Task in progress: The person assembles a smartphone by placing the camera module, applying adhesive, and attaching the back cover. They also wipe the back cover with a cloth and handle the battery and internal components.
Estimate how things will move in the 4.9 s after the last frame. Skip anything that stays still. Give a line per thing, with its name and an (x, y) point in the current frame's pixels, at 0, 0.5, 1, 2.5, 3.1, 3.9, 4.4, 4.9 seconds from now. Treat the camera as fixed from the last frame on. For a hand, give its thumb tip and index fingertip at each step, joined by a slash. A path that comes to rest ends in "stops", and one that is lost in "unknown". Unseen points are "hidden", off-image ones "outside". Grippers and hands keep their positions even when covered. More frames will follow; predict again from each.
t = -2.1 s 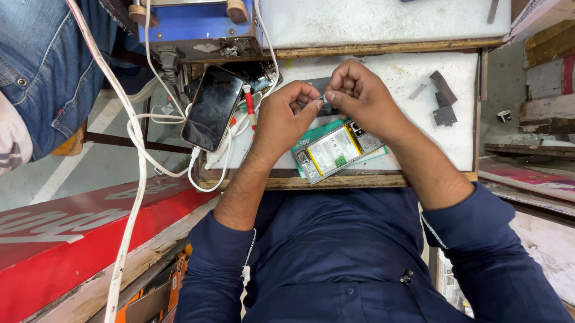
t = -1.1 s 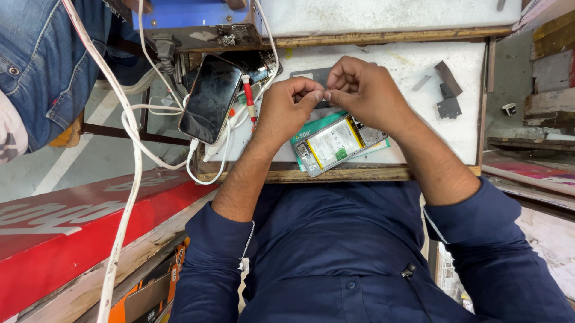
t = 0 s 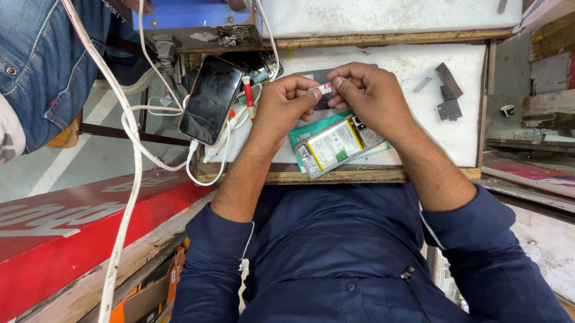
small metal SIM tray: (323, 89) (326, 100) (328, 103) (303, 142) (307, 131) (330, 108) (326, 107) (320, 107)
open smartphone with exposed battery: (340, 144) (340, 144) (340, 144) (351, 126) (356, 102) (367, 127) (364, 128) (355, 131)
left hand: (320, 94)/(320, 88) (324, 103)/(322, 100) (326, 105)/(327, 102) (298, 145)/(303, 142) (302, 133)/(307, 132) (326, 109)/(331, 106) (320, 98)/(316, 92) (318, 110)/(313, 122)
right hand: (336, 85)/(330, 79) (329, 100)/(328, 96) (333, 100)/(330, 92) (344, 161)/(342, 112) (367, 124)/(363, 90) (371, 113)/(354, 102) (367, 114)/(355, 98) (361, 123)/(354, 98)

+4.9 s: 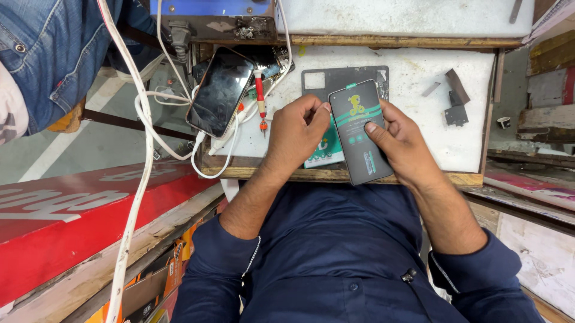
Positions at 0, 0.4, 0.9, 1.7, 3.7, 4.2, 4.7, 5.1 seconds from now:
open smartphone with exposed battery: (361, 132) (364, 138) (364, 118) (341, 137) stops
black phone back cover: (344, 79) (344, 79) (344, 79) (348, 86) (417, 62) stops
pink patterned cloth: hidden hidden hidden hidden outside outside outside (267, 189)
left hand: (325, 109)/(320, 122) (333, 108)/(337, 114) (333, 143)/(347, 121) (291, 134)/(289, 122) unknown
right hand: (367, 125)/(361, 100) (370, 127)/(353, 111) (386, 119)/(396, 85) (360, 99)/(352, 60) (452, 47)/(408, 22) (447, 46)/(405, 23) (447, 47)/(402, 25) (448, 47)/(401, 25)

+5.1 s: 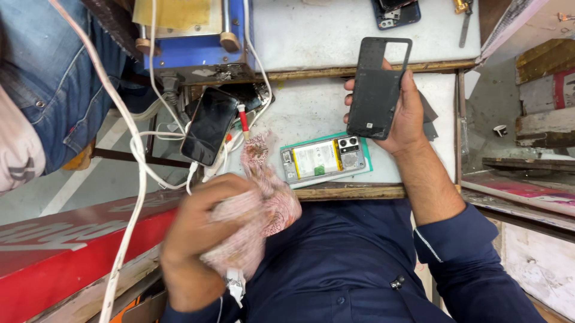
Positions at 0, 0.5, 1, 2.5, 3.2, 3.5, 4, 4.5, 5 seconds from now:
black phone back cover: (378, 88) (369, 96) (337, 104) (375, 90) (379, 100) (383, 102) (394, 104) (363, 121) (331, 107)
pink patterned cloth: (254, 211) (278, 196) (352, 150) (387, 149) (364, 144) (358, 104) outside (301, 6) (301, 6)
left hand: (249, 224)/(255, 197) (266, 204)/(275, 183) (356, 160)/(358, 144) (385, 141)/(389, 119) (360, 131)/(359, 105) (353, 112)/(353, 83) (330, 47)/(313, 4) (321, 151)/(319, 149) (315, 149)/(317, 150)
right hand: (412, 71)/(370, 54) (399, 72)/(364, 53) (364, 85)/(334, 60) (423, 75)/(380, 46) (408, 98)/(376, 68) (411, 93)/(375, 60) (429, 95)/(403, 61) (394, 110)/(370, 78) (354, 124)/(338, 110)

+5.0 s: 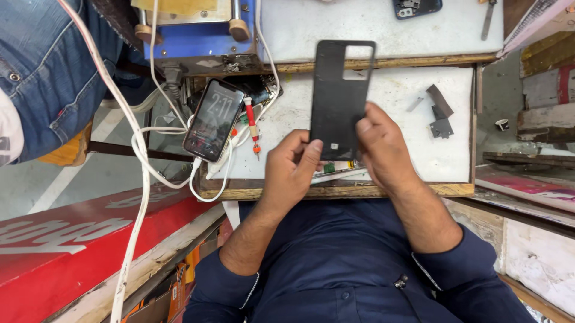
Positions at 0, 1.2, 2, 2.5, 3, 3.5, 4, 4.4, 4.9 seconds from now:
black phone back cover: (341, 100) (302, 90) (330, 98) (308, 111) (316, 109) stops
black adhesive tube: hidden hidden hidden hidden hidden (479, 7) (333, 190) (313, 188) (323, 192)
black adhesive tube cap: hidden hidden hidden hidden hidden (463, 44) (384, 150) (335, 216) (322, 220)
left hand: (323, 145)/(325, 146) (281, 128)/(283, 128) (295, 157)/(294, 161) (274, 116)/(285, 98) (267, 124)/(269, 112) (276, 168)/(278, 159) (321, 202)/(322, 173) (307, 183)/(298, 159) (317, 170)/(316, 165)
right hand: (365, 119)/(347, 104) (316, 103)/(309, 101) (341, 104)/(336, 108) (401, 95)/(388, 94) unknown

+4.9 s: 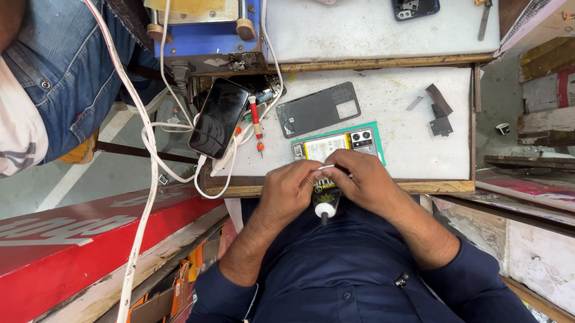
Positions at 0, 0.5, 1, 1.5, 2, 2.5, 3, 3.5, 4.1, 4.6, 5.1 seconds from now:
black adhesive tube: (325, 191) (332, 194) (329, 185) (330, 182) (329, 168) (308, 160) (263, 153) (283, 148) (285, 147) (280, 154) (281, 163)
black adhesive tube cap: (324, 219) (337, 229) (332, 213) (339, 206) (334, 182) (329, 159) (356, 143) (339, 190) (332, 186) (333, 183) (334, 181)
left hand: (320, 170)/(318, 165) (323, 171)/(324, 165) (324, 162)/(325, 158) (322, 166)/(322, 158) (323, 171)/(325, 155) (300, 163)/(295, 156) (268, 157)/(266, 141) (282, 150)/(279, 137) (283, 150)/(279, 137) (279, 156)/(275, 144) (280, 165)/(277, 154)
right hand: (324, 171)/(329, 166) (327, 162)/(329, 171) (331, 165)/(336, 168) (329, 169)/(336, 171) (335, 171)/(334, 158) (330, 162)/(328, 157) (354, 151)/(355, 139) (336, 195)/(338, 184) (328, 192)/(331, 182) stops

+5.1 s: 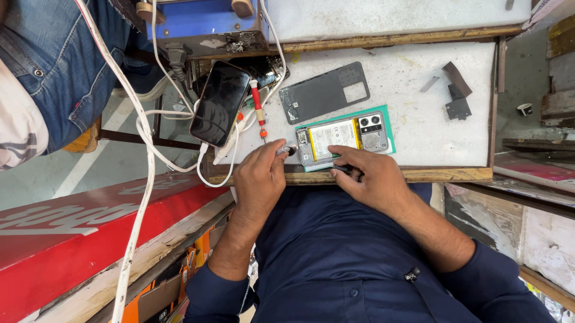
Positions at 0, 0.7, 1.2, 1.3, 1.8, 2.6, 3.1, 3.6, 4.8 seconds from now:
black adhesive tube: (287, 150) (290, 160) (293, 163) (294, 161) (300, 163) (312, 160) (323, 158) (334, 156) (361, 149)
black adhesive tube cap: (341, 168) (343, 168) (344, 168) (345, 167) (400, 158) (405, 144) (402, 148) (399, 151) (398, 153)
left hand: (285, 152)/(282, 140) (283, 161)/(284, 148) (291, 164)/(287, 153) (292, 164)/(288, 153) (296, 165)/(296, 153) (309, 162)/(309, 150) (321, 160)/(320, 149) (331, 157)/(332, 146) (356, 150)/(358, 139)
right hand: (336, 175)/(338, 165) (338, 175)/(341, 164) (341, 176)/(340, 162) (341, 176)/(337, 158) (396, 158)/(397, 152) (398, 146)/(399, 140) (395, 149)/(399, 145) (392, 155)/(396, 150) (389, 156)/(395, 152)

